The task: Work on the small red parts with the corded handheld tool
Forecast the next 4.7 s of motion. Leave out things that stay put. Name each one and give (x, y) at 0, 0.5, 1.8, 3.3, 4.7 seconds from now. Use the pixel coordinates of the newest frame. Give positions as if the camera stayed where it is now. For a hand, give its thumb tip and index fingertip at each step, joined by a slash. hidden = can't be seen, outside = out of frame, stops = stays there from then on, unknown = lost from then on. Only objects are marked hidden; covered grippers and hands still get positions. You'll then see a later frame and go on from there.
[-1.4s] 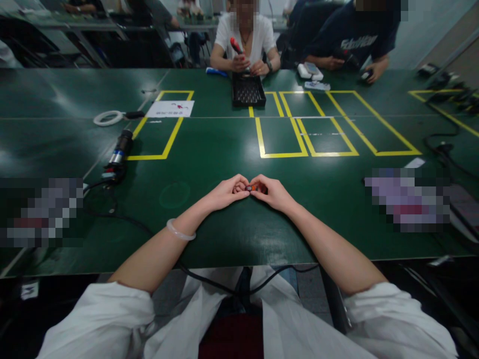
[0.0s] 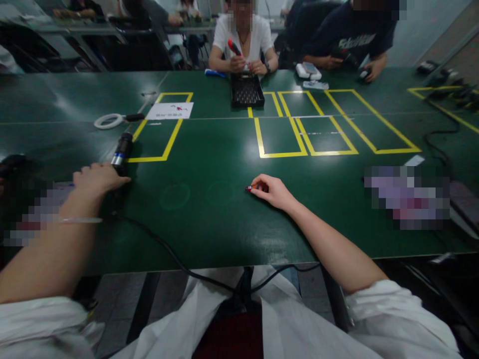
black corded electric screwdriver: (120, 158) (137, 158) (246, 167) (246, 168) (197, 163)
small red part with metal tip: (251, 187) (249, 188) (253, 184) (251, 184) (194, 180)
left hand: (130, 177)/(107, 169) (152, 180)/(134, 172) (250, 194)/(245, 174) (250, 192)/(242, 170) (199, 180)/(188, 163)

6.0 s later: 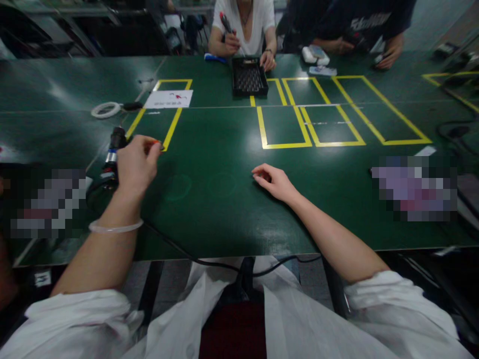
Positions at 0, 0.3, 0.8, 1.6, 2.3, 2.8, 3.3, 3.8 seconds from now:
small red part with metal tip: (160, 147) (237, 152) (257, 173) stops
left hand: (159, 145)/(157, 143) (237, 155)/(240, 153) (258, 173)/(254, 171) (256, 178)/(255, 171) stops

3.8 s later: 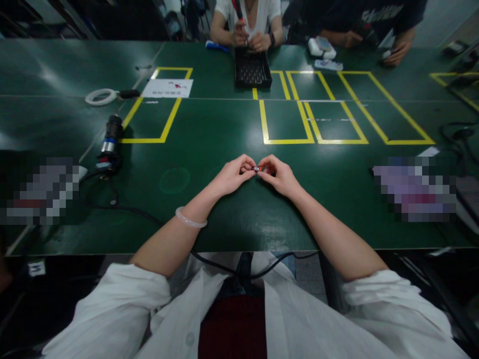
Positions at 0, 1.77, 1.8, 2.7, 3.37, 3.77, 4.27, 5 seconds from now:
black corded electric screwdriver: (110, 145) (127, 143) (130, 144) (258, 151) (257, 150) (258, 150) (229, 147) (132, 137)
small red part with metal tip: (257, 170) (255, 169) (255, 169) (262, 169) (257, 170) (256, 170) (221, 166) (133, 152)
left hand: (256, 173)/(255, 169) (160, 160)/(140, 150) (160, 160)/(140, 150) (260, 182)/(257, 159) (261, 179)/(257, 156) (261, 172)/(255, 153) (227, 167)/(220, 147) (143, 153)/(123, 142)

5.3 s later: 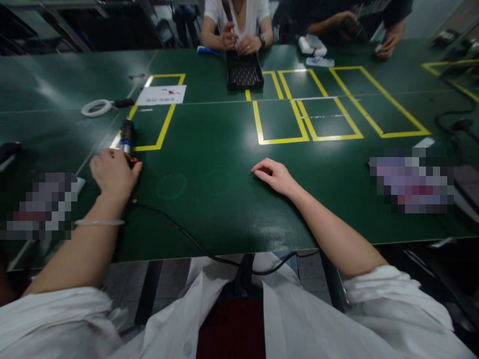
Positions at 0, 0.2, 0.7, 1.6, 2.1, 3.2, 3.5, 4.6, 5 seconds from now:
black corded electric screwdriver: (126, 146) (122, 147) (122, 147) (122, 147) (122, 147) (122, 147) (122, 147) hidden (180, 144)
small red part with metal tip: (134, 162) (130, 159) (210, 152) (250, 175) stops
left hand: (145, 164)/(130, 157) (136, 162)/(121, 159) (210, 151)/(212, 150) (249, 181)/(251, 170) (249, 178)/(249, 174) stops

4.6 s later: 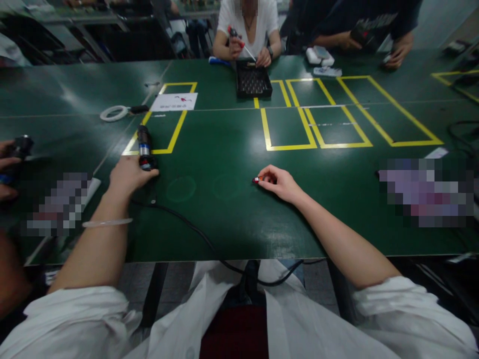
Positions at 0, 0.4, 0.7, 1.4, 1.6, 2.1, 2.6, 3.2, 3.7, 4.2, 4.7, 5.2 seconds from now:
black corded electric screwdriver: hidden (193, 149) (236, 153) (256, 158) (257, 157) (256, 155) (222, 153) (137, 146) (139, 150) stops
small red part with metal tip: (257, 179) (257, 179) (259, 176) (259, 177) (258, 176) (257, 176) (220, 175) (139, 164) (137, 162) (232, 161) (260, 180) (260, 179)

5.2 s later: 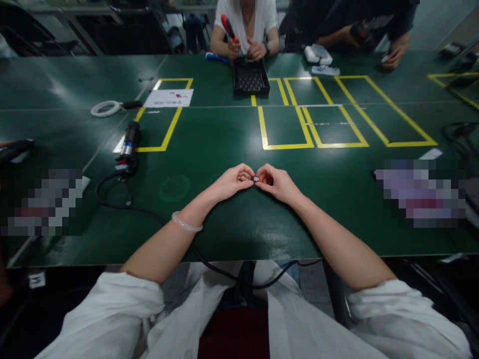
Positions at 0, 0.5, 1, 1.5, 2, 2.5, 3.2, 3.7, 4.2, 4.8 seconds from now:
black corded electric screwdriver: (129, 149) (129, 149) (129, 149) (129, 149) (129, 149) (129, 149) (129, 149) (129, 148) (152, 149) (256, 160)
left hand: (255, 185)/(254, 177) (255, 185)/(254, 177) (256, 185)/(254, 177) (256, 179)/(253, 178) (255, 180)/(254, 178) (255, 182)/(253, 177) (236, 164)/(236, 160) (143, 168)/(123, 161) (169, 170)/(154, 159) (252, 186)/(252, 163)

